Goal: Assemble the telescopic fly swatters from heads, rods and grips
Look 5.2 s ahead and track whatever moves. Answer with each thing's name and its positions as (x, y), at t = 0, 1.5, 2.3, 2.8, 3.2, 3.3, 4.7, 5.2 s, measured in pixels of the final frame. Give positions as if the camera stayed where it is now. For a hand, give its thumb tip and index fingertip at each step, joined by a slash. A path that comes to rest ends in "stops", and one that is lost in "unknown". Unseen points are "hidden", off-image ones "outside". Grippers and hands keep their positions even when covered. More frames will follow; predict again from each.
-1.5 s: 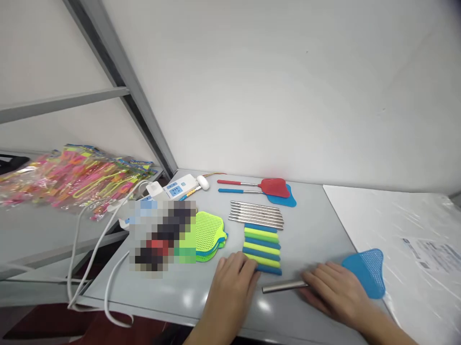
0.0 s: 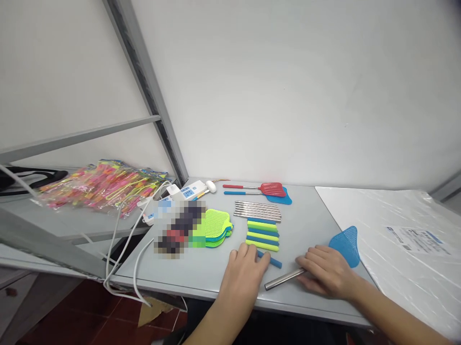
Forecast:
blue swatter head: (346, 245) (348, 241) (386, 252) (400, 261) (300, 186) (301, 196) (221, 256) (212, 224)
telescopic metal rod: (298, 273) (298, 274) (308, 258) (306, 268) (308, 267) (312, 276) (331, 239) (238, 231)
left hand: (257, 264)/(268, 256) (257, 250)/(257, 250) (261, 260)/(263, 266) (296, 276)/(296, 266) (308, 284)/(317, 289) (324, 300)/(330, 302) (203, 253)/(206, 275) (187, 247)/(192, 269)
right hand: (299, 273)/(297, 264) (296, 267)/(289, 253) (305, 259)/(309, 246) (317, 269)/(311, 265) (316, 254)/(302, 228) (306, 250)/(284, 241) (326, 251)/(318, 237) (235, 226)/(221, 226)

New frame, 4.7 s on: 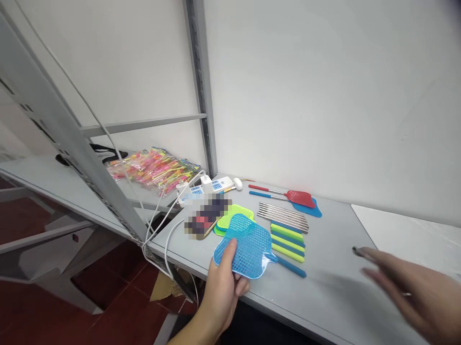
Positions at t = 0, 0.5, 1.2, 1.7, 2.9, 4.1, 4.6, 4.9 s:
blue swatter head: (246, 248) (240, 217) (236, 219) stops
telescopic metal rod: (378, 262) (266, 229) (267, 220) (319, 231) (287, 201) hidden hidden hidden
blue handle grip: (288, 265) (288, 265) (288, 265) (288, 265) (294, 269) hidden hidden (288, 253)
blue swatter head: (309, 208) (309, 208) (309, 208) (309, 208) (309, 208) hidden hidden (367, 221)
telescopic metal rod: (279, 198) (279, 198) (279, 198) (279, 198) (279, 198) (279, 196) (304, 199) (322, 213)
blue handle grip: (259, 195) (259, 195) (259, 195) (259, 195) (259, 195) (262, 194) (286, 189) (298, 203)
left hand: (232, 240)/(231, 261) (216, 231)/(218, 253) (225, 237)/(224, 260) (275, 233)/(278, 239) (322, 307)/(315, 253) (312, 258)/(310, 236) (313, 261)/(307, 231) (291, 233)/(289, 217)
right hand: (370, 273)/(359, 256) (262, 223)/(249, 220) (255, 230)/(250, 215) (289, 236)/(302, 241) (292, 204)/(291, 209) (284, 196)/(284, 200) (311, 199)/(310, 205) (328, 216)/(325, 218)

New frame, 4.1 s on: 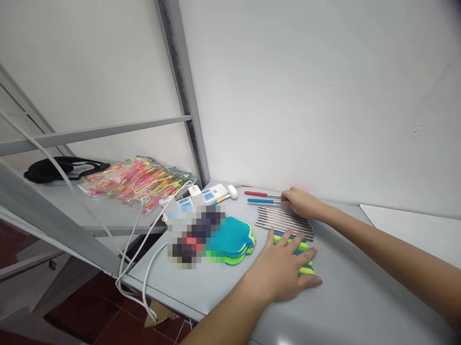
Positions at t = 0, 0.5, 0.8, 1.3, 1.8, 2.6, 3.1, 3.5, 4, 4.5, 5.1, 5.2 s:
blue swatter head: hidden hidden (388, 231) (399, 245) outside outside outside (393, 249) (334, 232) (356, 233) outside (453, 247)
telescopic metal rod: (279, 202) (308, 205) (333, 223) (324, 264) hidden hidden (360, 245) (329, 252) (282, 237) (296, 233) (359, 209) (355, 218)
blue handle grip: (260, 200) (287, 195) (303, 213) hidden hidden (249, 270) (324, 314) (304, 287) (299, 283) stops
left hand: (327, 285)/(320, 252) (329, 288)/(316, 246) (299, 254)/(294, 231) (324, 268)/(309, 269) (391, 267)/(347, 262) (267, 267)/(248, 294) (318, 308)/(312, 305) (293, 287)/(298, 291) (296, 290)/(294, 268) (290, 287)/(292, 273) (294, 289)/(288, 292) (293, 288)/(287, 293)
right hand: (285, 201)/(285, 205) (317, 206)/(316, 212) (341, 227)/(337, 228) (331, 265)/(338, 270) (369, 258)/(389, 270) unknown

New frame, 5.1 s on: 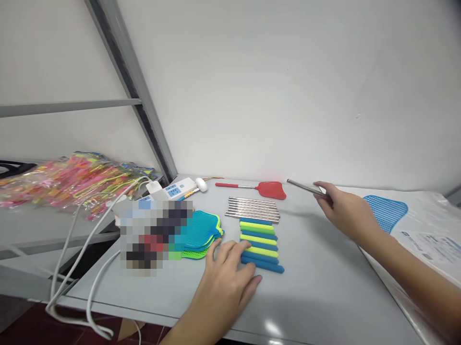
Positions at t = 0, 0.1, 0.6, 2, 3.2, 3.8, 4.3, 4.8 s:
blue swatter head: (384, 213) (377, 213) (337, 214) (349, 209) hidden (321, 236) (304, 227) (286, 204)
telescopic metal rod: (314, 191) (311, 199) (291, 247) hidden (228, 284) (232, 197) (262, 201) (252, 196)
left hand: (256, 273)/(252, 277) (256, 273)/(251, 278) (254, 270)/(242, 272) (285, 274)/(281, 267) (270, 281)/(270, 295) (217, 162)/(227, 170) (243, 194)/(248, 197) (282, 251)/(287, 240)
right hand: (320, 198)/(316, 187) (318, 202)/(313, 197) (294, 263)/(295, 242) (290, 248)/(294, 252) (302, 270)/(305, 283) (310, 232)/(302, 222) (277, 207)/(282, 214) (262, 195)/(271, 199)

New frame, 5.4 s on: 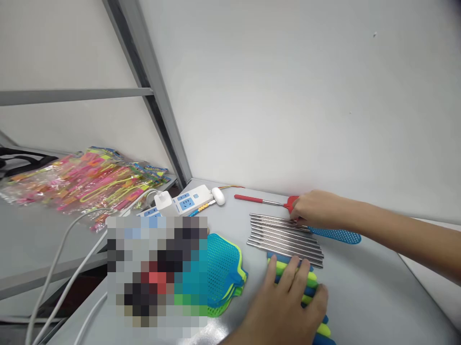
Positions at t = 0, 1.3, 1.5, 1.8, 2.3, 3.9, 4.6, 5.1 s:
blue swatter head: (336, 234) (266, 317) outside (186, 320) (193, 302) (211, 304) stops
telescopic metal rod: (281, 218) hidden hidden hidden hidden (296, 226) stops
red swatter head with metal rod: (294, 203) (294, 203) (294, 203) (294, 203) (294, 203) (445, 250) outside outside
red handle grip: (249, 198) (249, 198) (249, 198) (249, 198) (249, 198) (298, 231) (330, 340) outside
left hand: (321, 316)/(322, 285) outside outside outside/(203, 326) outside/(242, 319) (322, 340)/(329, 295) outside outside
right hand: (299, 219)/(308, 226) (312, 299)/(305, 309) (250, 312)/(243, 311) (235, 304)/(220, 296) (270, 233)/(265, 232) (377, 260)/(367, 260) outside (433, 330)/(408, 302)

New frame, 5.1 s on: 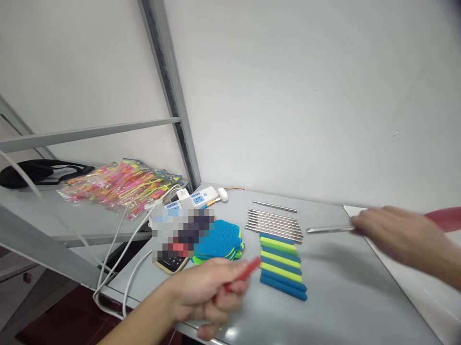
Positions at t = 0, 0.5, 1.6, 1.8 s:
red swatter head with metal rod: (444, 222) (413, 230) (333, 209) (334, 207)
red handle grip: (243, 275) (289, 304) (293, 304) (293, 292)
left hand: (252, 260)/(238, 292) (291, 310)/(293, 309) (325, 324)/(306, 260) (324, 308)/(305, 251)
right hand: (342, 248)/(339, 243) (320, 229)/(328, 233) (282, 212)/(285, 216) (283, 211)/(286, 215)

